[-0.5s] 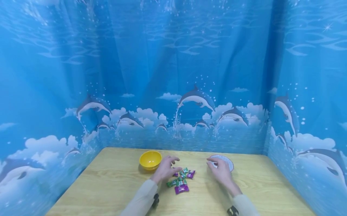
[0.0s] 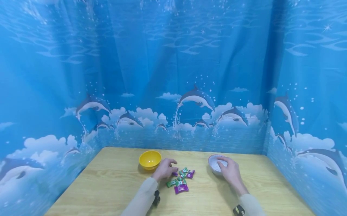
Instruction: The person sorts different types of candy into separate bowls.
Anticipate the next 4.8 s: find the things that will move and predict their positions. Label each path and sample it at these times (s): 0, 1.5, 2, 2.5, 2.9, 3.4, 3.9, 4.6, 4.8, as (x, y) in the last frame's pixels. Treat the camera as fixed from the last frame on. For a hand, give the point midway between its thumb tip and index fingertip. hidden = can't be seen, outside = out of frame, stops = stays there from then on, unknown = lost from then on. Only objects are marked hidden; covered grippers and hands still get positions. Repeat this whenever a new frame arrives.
purple wrapped candy: (176, 173) (174, 172) (174, 174) (176, 172) (180, 168) (188, 164) (196, 164) (209, 164) (211, 165)
left hand: (177, 167) (175, 173) (174, 172) (175, 168) (178, 164) (185, 162) (193, 160) (205, 160) (207, 161)
right hand: (218, 160) (228, 165) stops

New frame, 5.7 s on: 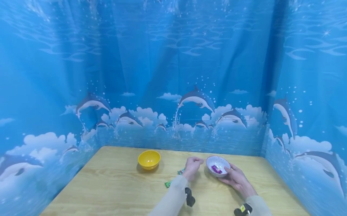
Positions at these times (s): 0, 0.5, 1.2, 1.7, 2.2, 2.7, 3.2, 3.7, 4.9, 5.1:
purple wrapped candy: (189, 175) (189, 175) (189, 175) (189, 175) (189, 175) (190, 175) (189, 175) (188, 174) (196, 165) (198, 166)
left hand: (203, 161) (193, 161) (188, 169) (190, 171) (190, 174) (189, 175) (189, 175) (188, 173) (194, 166) (196, 166)

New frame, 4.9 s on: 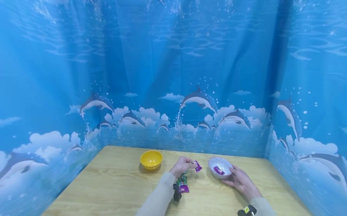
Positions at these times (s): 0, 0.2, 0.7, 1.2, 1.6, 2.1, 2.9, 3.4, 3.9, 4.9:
purple wrapped candy: (198, 166) (200, 166) (206, 166) (214, 167) (216, 169) (221, 168) stops
left hand: (196, 166) (198, 167) (205, 166) (212, 167) (212, 168) (209, 167) (193, 168) (185, 173) (181, 182) (183, 189)

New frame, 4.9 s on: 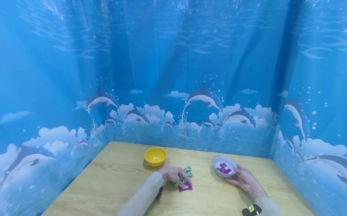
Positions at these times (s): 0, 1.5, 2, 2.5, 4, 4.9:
purple wrapped candy: (185, 187) (186, 180) (194, 172) (204, 169) (224, 166) (224, 166)
left hand: (187, 187) (186, 177) (194, 171) (204, 167) (216, 162) (199, 164)

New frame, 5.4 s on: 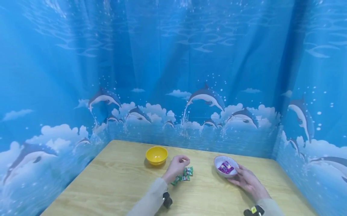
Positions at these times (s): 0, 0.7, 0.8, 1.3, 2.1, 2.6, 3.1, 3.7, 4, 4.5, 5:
left hand: (189, 162) (173, 158) (170, 158) (158, 154) (145, 152) (147, 154) stops
right hand: (236, 167) (236, 167) (236, 167) (236, 167) (240, 167) (234, 162) (212, 162) (194, 166) (190, 166) (186, 167) (188, 169)

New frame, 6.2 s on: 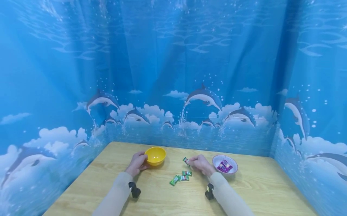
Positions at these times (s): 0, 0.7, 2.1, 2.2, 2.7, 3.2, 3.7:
green wrapped candy: (187, 161) (177, 158) (161, 158) (161, 158) (157, 159) stops
right hand: (186, 163) (177, 160) (160, 158) (161, 158) (165, 157) (173, 159) (183, 164)

